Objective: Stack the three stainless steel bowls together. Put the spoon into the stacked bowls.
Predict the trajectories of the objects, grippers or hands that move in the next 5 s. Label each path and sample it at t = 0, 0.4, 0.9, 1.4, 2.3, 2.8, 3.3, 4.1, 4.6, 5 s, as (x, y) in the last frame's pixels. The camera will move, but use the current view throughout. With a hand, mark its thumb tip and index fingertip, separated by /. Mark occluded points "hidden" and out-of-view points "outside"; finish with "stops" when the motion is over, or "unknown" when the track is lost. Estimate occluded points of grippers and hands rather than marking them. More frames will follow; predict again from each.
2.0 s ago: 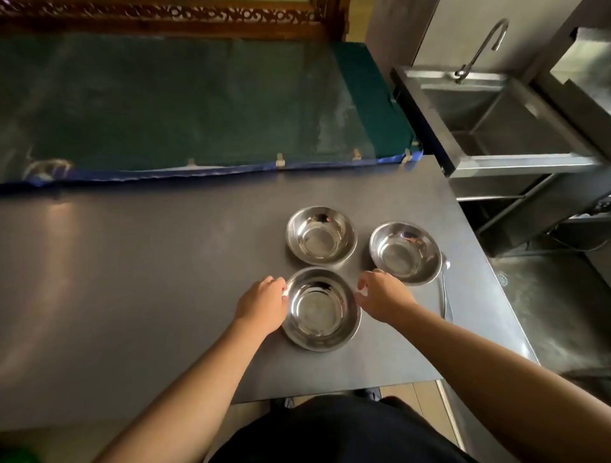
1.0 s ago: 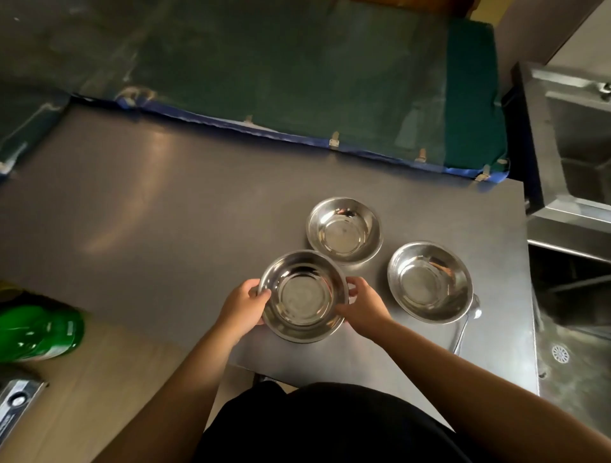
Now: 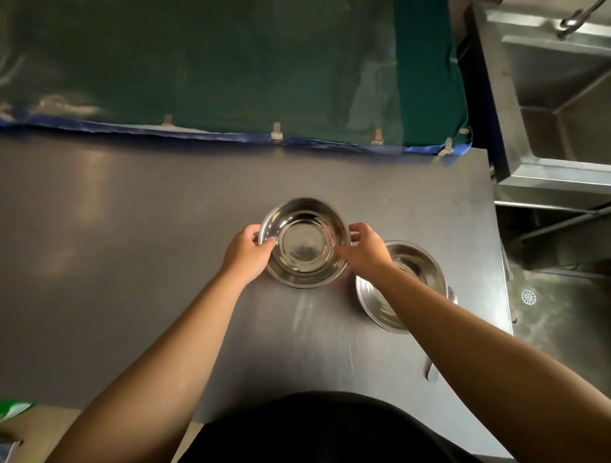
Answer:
stainless steel bowl: (305, 242) (302, 244) (301, 258) (325, 273) (406, 285) (403, 287) (376, 298) (336, 313) (314, 323) (313, 327)
metal spoon: (434, 368) (434, 368) (434, 368) (434, 368) (434, 368) (434, 368) (434, 368) (436, 351) (364, 361) (322, 363)
left hand: (273, 238)/(271, 231) (272, 238)/(267, 234) (271, 250)/(265, 244) (291, 259)/(285, 250) (378, 270)/(374, 261) (358, 279)/(359, 262) (335, 291)/(335, 273) (291, 327)/(289, 302) (271, 340)/(266, 314) (273, 344)/(267, 322)
right hand: (336, 246)/(346, 230) (332, 244)/(342, 236) (331, 257)/(342, 243) (362, 270)/(373, 257) (439, 289)/(447, 280) (444, 287)/(439, 287) (418, 305)/(422, 292) (430, 349)/(421, 353) (357, 350)/(359, 351) (321, 354)/(321, 354)

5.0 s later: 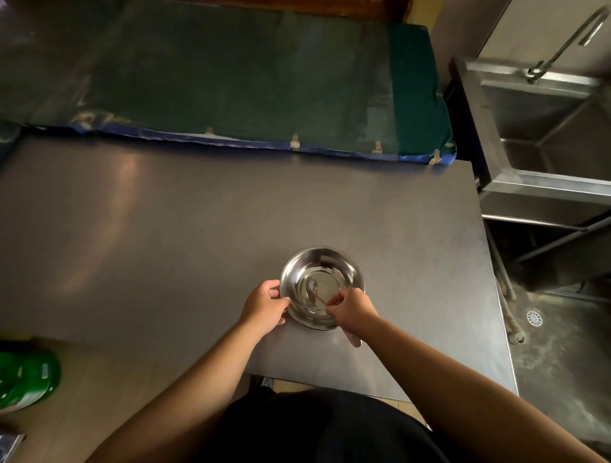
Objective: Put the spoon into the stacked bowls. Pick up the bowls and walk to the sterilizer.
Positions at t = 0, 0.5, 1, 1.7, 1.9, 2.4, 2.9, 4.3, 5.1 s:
stainless steel bowl: (322, 287) (323, 287) (320, 288) (315, 299) (319, 294) (432, 330) outside hidden hidden
metal spoon: (329, 307) (324, 304) (325, 305) (314, 318) (316, 315) (425, 356) outside hidden hidden
left hand: (287, 299)/(282, 283) (288, 299)/(280, 283) (293, 285)/(284, 270) (288, 280)/(285, 271) (292, 269)/(292, 260) (405, 287)/(407, 279) outside unknown
right hand: (328, 308)/(328, 308) (333, 306)/(327, 306) (354, 291)/(356, 274) (344, 319)/(350, 304) (351, 319)/(361, 304) (480, 377)/(494, 357) outside unknown

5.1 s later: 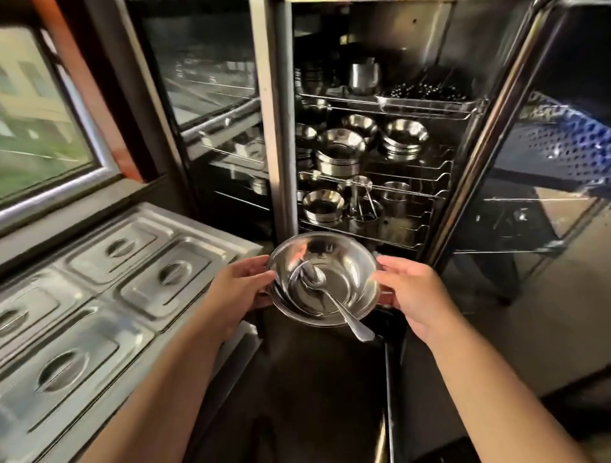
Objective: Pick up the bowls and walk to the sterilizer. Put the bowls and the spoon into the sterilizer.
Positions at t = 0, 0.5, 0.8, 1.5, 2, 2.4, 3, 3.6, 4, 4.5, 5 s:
stainless steel bowl: (324, 279) (386, 199) (395, 176) (408, 175) (413, 178) stops
metal spoon: (335, 301) (387, 207) (393, 182) (409, 179) (417, 183) (416, 179) (413, 175) (396, 174) (384, 205) (375, 206) hidden
left hand: (274, 276)/(280, 262) (351, 181)/(356, 174) (366, 154)/(370, 152) (387, 157)/(382, 160) (392, 165)/(391, 165) (391, 164)/(388, 164) (374, 188)/(372, 177) (358, 199)/(364, 183) (353, 195)/(364, 181) (356, 201)/(363, 182) (359, 199)/(362, 183)
right hand: (374, 274)/(375, 258) (419, 199)/(426, 193) (423, 171)/(432, 170) (432, 164)/(440, 168) (432, 166)/(436, 168) (428, 167)/(437, 165) (414, 178)/(416, 180) (405, 182)/(400, 176) (393, 212)/(388, 208) (385, 217)/(381, 217) (377, 214)/(372, 218)

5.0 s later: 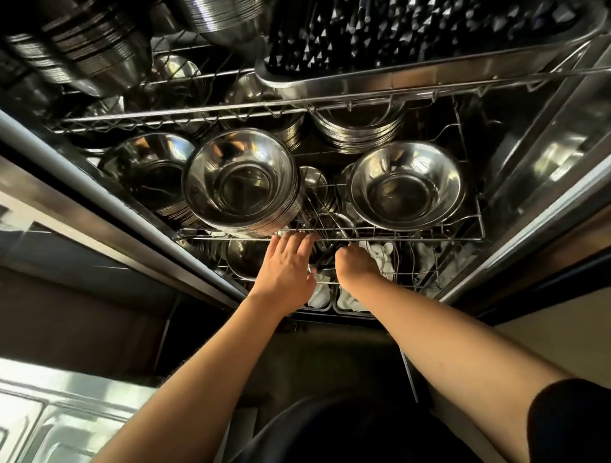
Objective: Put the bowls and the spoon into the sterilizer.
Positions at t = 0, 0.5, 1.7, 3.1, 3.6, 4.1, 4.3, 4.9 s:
stainless steel bowl: (406, 186) (406, 186) (400, 187) (356, 196) stops
left hand: (316, 268)/(311, 230) (320, 269)/(314, 227) (391, 227)/(368, 185) (350, 240)/(330, 198) (348, 236)/(332, 201) (337, 240)/(326, 203) (337, 247)/(331, 216) outside
right hand: (354, 261)/(345, 262) (345, 286)/(336, 268) (396, 232)/(443, 182) (364, 215)/(402, 178) (371, 218)/(400, 188) (396, 237)/(423, 207) (426, 282)/(447, 250) unknown

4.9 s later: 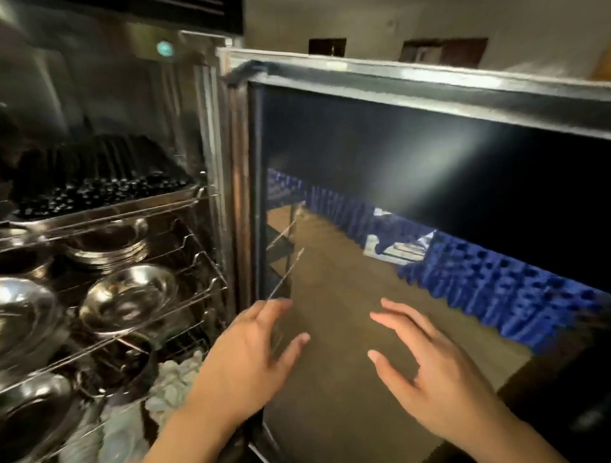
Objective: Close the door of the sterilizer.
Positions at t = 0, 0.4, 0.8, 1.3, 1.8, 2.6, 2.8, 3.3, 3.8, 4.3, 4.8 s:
glass sterilizer door with metal frame: (420, 263) (420, 263) (427, 311) (405, 340) (399, 439) outside (108, 418) (49, 308) (21, 288) (44, 278) (52, 266)
left hand: (309, 334)/(296, 300) outside/(586, 329) outside outside outside unknown
right hand: (368, 358)/(365, 321) outside outside outside outside unknown

